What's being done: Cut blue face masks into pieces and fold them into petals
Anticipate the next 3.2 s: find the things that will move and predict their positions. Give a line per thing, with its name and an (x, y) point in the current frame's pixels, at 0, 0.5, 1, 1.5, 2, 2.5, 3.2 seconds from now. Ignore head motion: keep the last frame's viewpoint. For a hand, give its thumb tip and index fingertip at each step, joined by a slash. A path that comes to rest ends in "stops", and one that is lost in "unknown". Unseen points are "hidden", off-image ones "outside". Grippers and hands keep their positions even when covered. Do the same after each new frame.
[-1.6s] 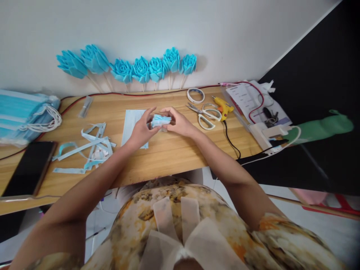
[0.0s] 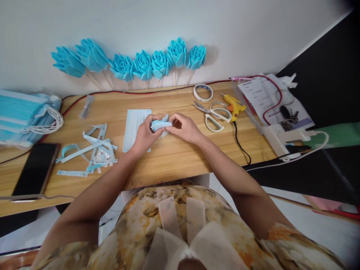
stack of cut blue mask pieces: (161, 124) (165, 123) (167, 124) (175, 120) (171, 130) stops
left hand: (164, 128)/(159, 122) (164, 125)/(157, 123) (164, 126)/(158, 117) (161, 123)/(159, 111) (160, 124)/(163, 118) (168, 136)/(172, 137) (151, 116)/(153, 109)
right hand: (166, 129)/(171, 125) (165, 130)/(167, 108) (169, 123)/(172, 122) (177, 114)/(178, 113) (171, 127)/(168, 120) (177, 117)/(174, 116) (193, 121)/(185, 111)

